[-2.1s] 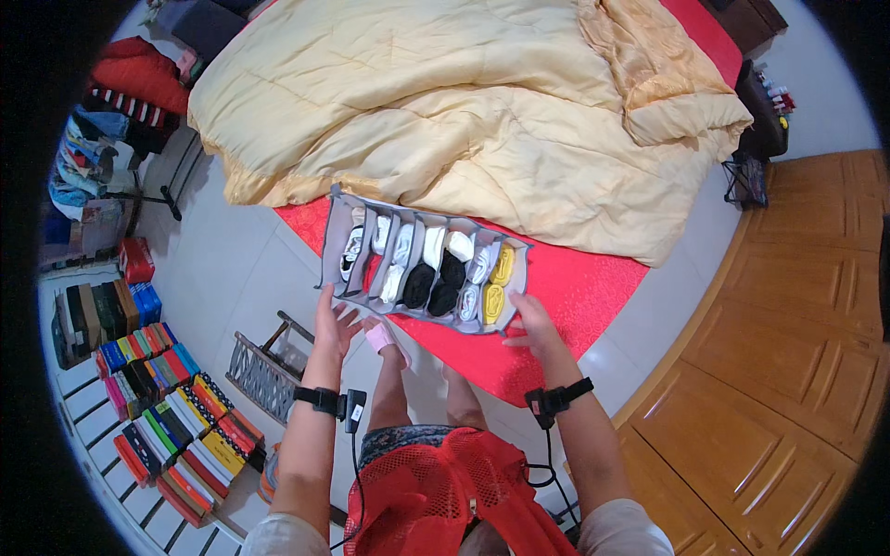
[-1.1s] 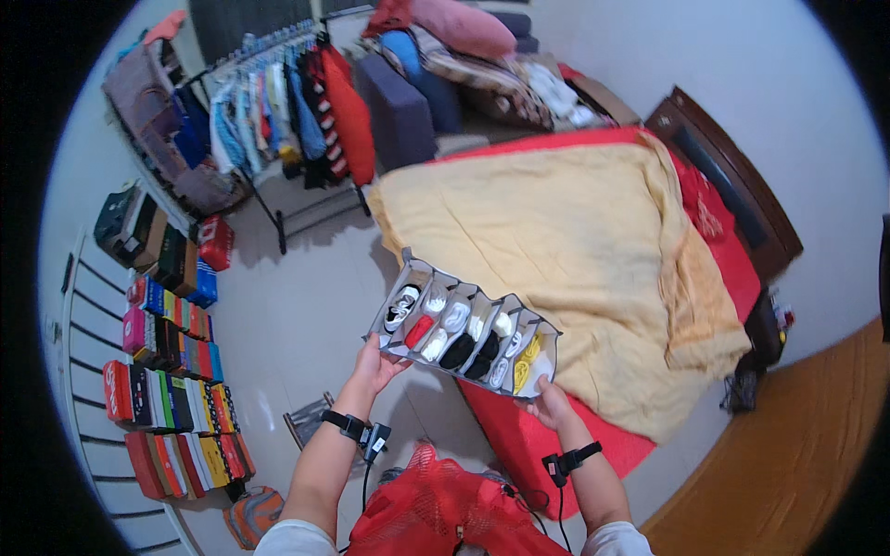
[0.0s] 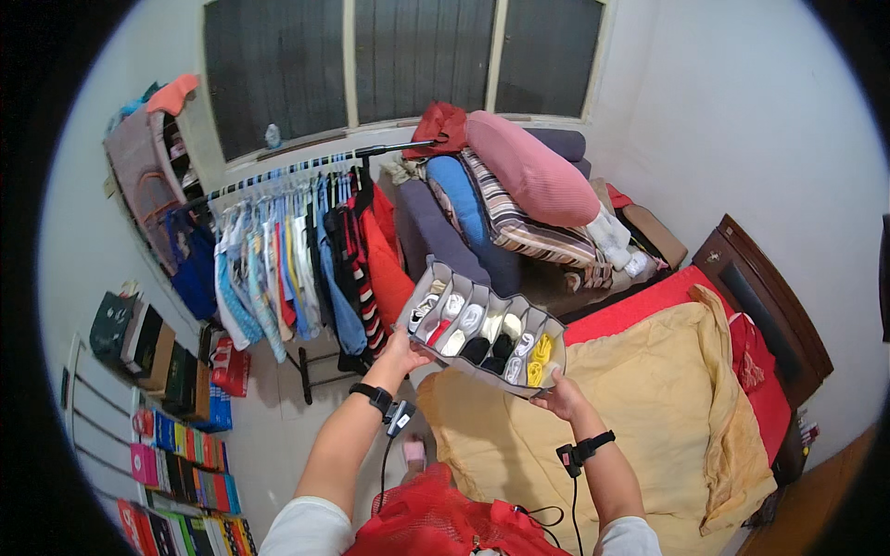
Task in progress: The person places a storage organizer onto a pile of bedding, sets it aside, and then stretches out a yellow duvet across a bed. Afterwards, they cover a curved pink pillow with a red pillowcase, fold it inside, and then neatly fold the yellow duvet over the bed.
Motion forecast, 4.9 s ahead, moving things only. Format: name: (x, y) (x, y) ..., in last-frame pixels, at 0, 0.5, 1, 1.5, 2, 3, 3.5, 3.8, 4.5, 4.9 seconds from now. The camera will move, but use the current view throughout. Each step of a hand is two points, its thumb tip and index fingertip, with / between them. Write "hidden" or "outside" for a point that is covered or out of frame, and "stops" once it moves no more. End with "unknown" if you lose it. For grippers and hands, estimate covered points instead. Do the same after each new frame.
gray fabric sock organizer: (481, 329) (454, 253) (454, 226) (454, 229) (457, 216) (479, 224) stops
yellow duvet: (612, 424) (612, 424) (612, 424) (612, 424) (612, 424) (612, 424) (615, 420) (621, 429) (617, 409) (599, 401)
left hand: (404, 322)/(426, 328) (403, 237)/(412, 248) (415, 208)/(423, 223) (415, 224)/(419, 234) (421, 212)/(429, 222) (492, 341)/(492, 332) (509, 351)/(510, 346) (506, 346)/(506, 345) (499, 337)/(498, 337) (478, 342)/(471, 340)
right hand: (554, 367)/(537, 372) (499, 290)/(487, 296) (485, 260)/(474, 268) (481, 251)/(476, 262) (482, 240)/(483, 258) (526, 366)/(537, 361) (522, 345)/(520, 344) (557, 350)/(563, 350) (544, 308)/(547, 298) (546, 363)/(554, 358)

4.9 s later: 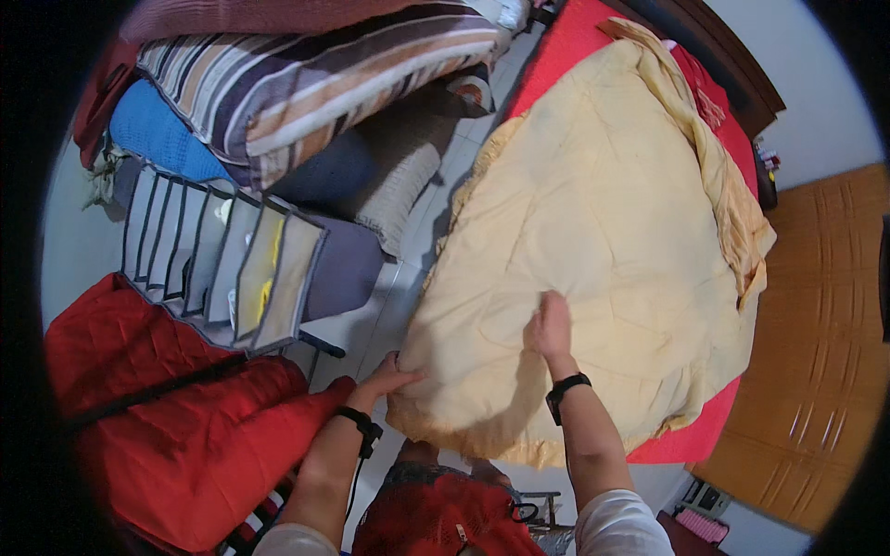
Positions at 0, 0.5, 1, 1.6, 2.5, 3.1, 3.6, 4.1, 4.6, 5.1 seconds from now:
yellow duvet: (591, 250) (638, 353) (690, 443) (716, 346) (757, 389) (767, 430) (763, 453) (768, 456) (768, 451) (763, 452)
left hand: (423, 373)/(403, 358) (396, 407)/(385, 395) (385, 428)/(366, 421) (636, 445)/(645, 424) (707, 425)/(700, 420) (730, 454)/(725, 445) (728, 468)/(726, 461) (730, 471)/(727, 465) (710, 470)/(705, 468) (696, 475)/(690, 476)
right hand: (539, 315)/(543, 296) (603, 440)/(612, 440) (602, 475)/(605, 470) (680, 436)/(675, 437) (734, 395)/(730, 387) (748, 433)/(748, 421) (743, 445)/(730, 442) (768, 449)/(775, 438) (750, 457)/(759, 445) (733, 465)/(740, 452)

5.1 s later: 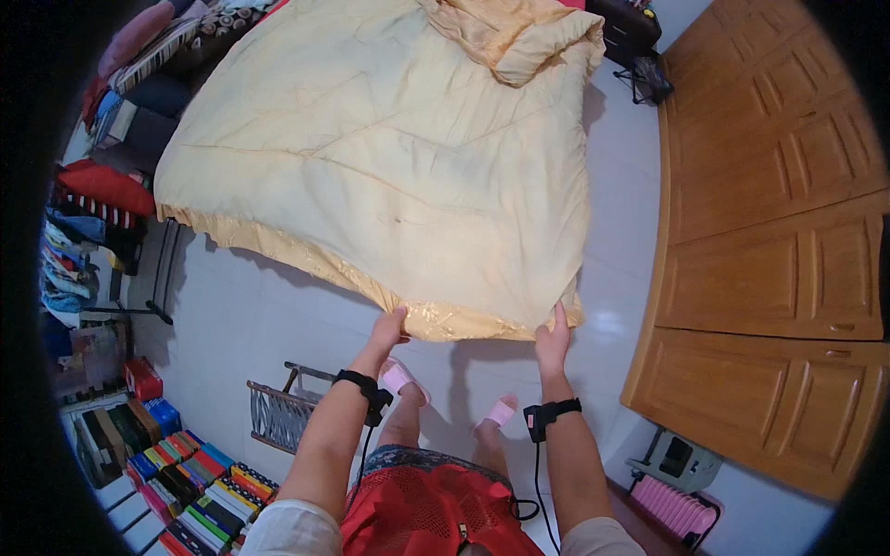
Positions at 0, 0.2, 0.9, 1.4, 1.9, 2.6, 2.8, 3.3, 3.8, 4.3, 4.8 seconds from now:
yellow duvet: (389, 153) (399, 165) (381, 138) (381, 138) (480, 2) outside outside outside outside (440, 89) (440, 89)
left hand: (403, 305)/(409, 316) (399, 320)/(401, 329) (534, 257)/(531, 268) (530, 92)/(493, 97) (558, 44)/(552, 41) outside outside outside outside outside outside/(551, 0)
right hand: (545, 327)/(560, 297) (539, 340)/(549, 313) (623, 254)/(615, 244) (632, 121)/(625, 122) (630, 60)/(621, 61) outside outside outside outside outside outside

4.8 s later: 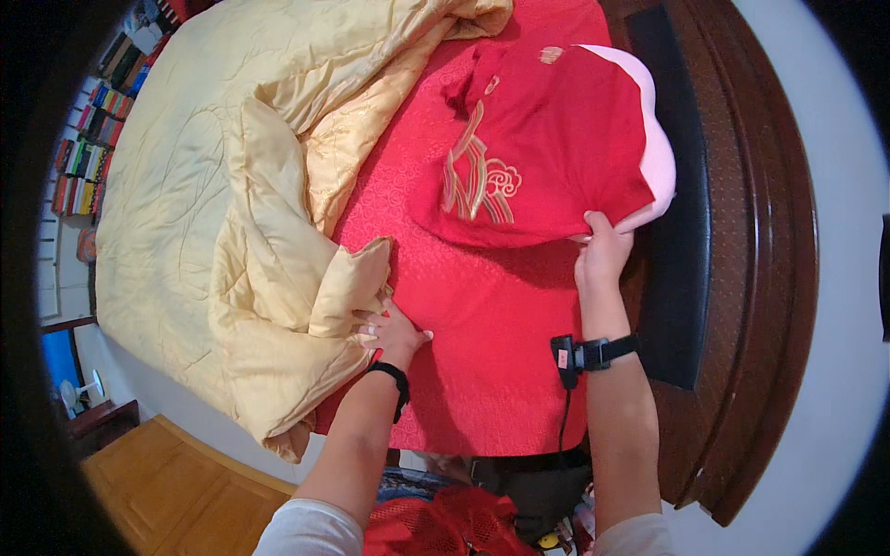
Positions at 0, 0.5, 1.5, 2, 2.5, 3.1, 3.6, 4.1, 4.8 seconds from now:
curved pink pillow: (619, 139) (457, 185) (546, 243) (498, 281) (486, 320) stops
red embroidered pillowcase: (535, 150) (394, 227) (280, 255) (291, 248) (294, 255) (242, 289) (252, 333) (247, 336) (212, 139)
left hand: (429, 337)/(380, 300) (457, 335)/(460, 319) (167, 277)/(178, 265) (311, 338)/(282, 313) (279, 336)/(251, 342) (255, 381)/(257, 353) (228, 438)/(223, 397) (202, 428)/(196, 386) (112, 218)/(91, 200)
right hand: (588, 212)/(613, 194) (450, 333)/(495, 313) (539, 346)/(554, 328) (495, 394)/(492, 385) (433, 367)/(441, 358) (278, 415)/(275, 403) (298, 285)/(339, 268) (357, 270)/(355, 253) (441, 281)/(447, 254)

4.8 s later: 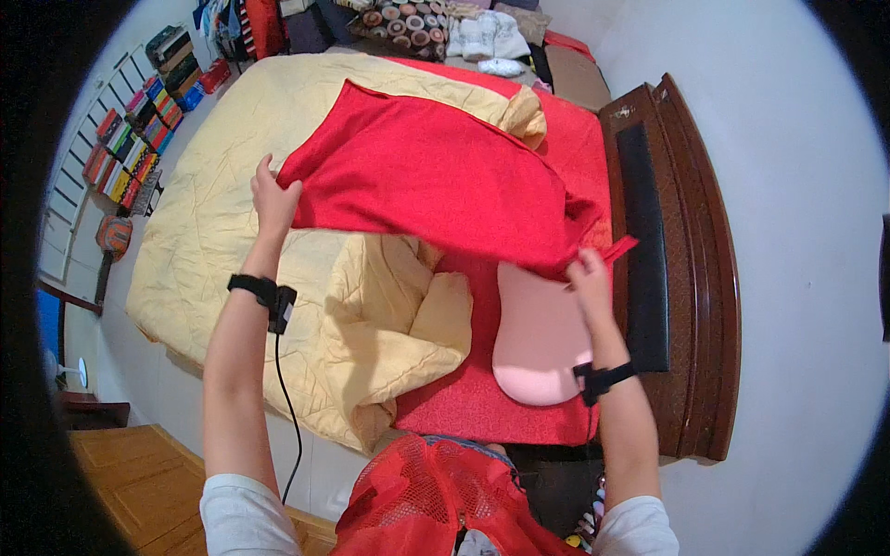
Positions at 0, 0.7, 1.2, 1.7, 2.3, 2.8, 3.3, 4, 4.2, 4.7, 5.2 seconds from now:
red embroidered pillowcase: (438, 174) (423, 271) (429, 278) (430, 277) (430, 276) (416, 295) (407, 316) (411, 34) outside (474, 258) (470, 314)
left hand: (295, 184)/(269, 158) (453, 363)/(439, 353) (445, 367)/(441, 367) (456, 375)/(452, 366) (442, 353)/(443, 346) (383, 375)/(380, 364) (291, 409)/(289, 399) (212, 7)/outside unknown
right hand: (567, 263)/(568, 254) (454, 381)/(454, 364) (463, 379)/(469, 358) (460, 365)/(456, 360) (469, 345)/(473, 322) (524, 285)/(525, 284) (560, 329)/(565, 321) (683, 36)/(648, 12) (768, 69)/(730, 26) (590, 327)/(578, 318) (564, 394)/(561, 388)

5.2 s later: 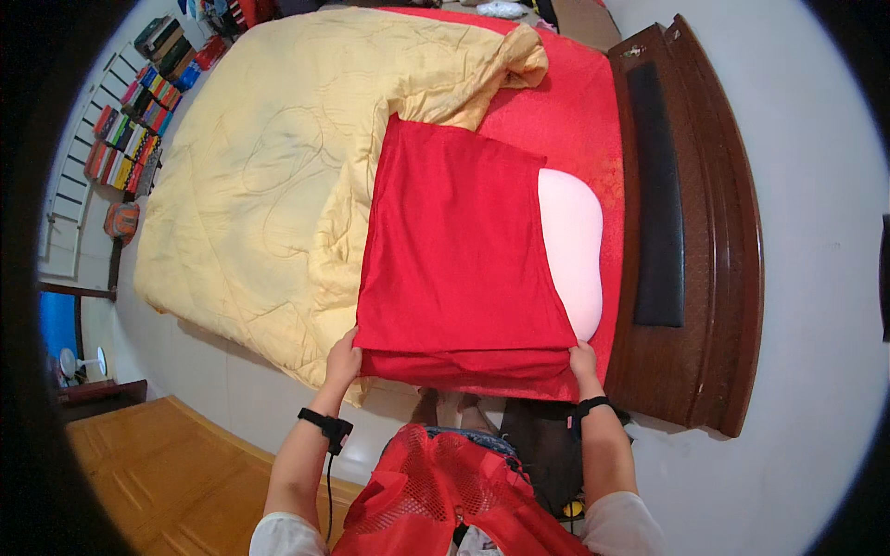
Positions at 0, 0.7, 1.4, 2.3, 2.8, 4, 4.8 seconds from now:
red embroidered pillowcase: (466, 257) (467, 252) (470, 260) (459, 224) (457, 215) (451, 203) (429, 148)
left hand: (356, 347)/(356, 326) (380, 339)/(378, 333) (375, 294)/(376, 291) (369, 237)/(368, 232) (365, 235)/(360, 227) (364, 230)/(360, 218) (296, 167)/(305, 144)
right hand: (571, 347)/(568, 340) (550, 341)/(548, 324) (561, 311)/(556, 298) (565, 261)/(560, 250) (550, 262)/(550, 249) (548, 222)/(548, 205) (564, 164)/(548, 124)

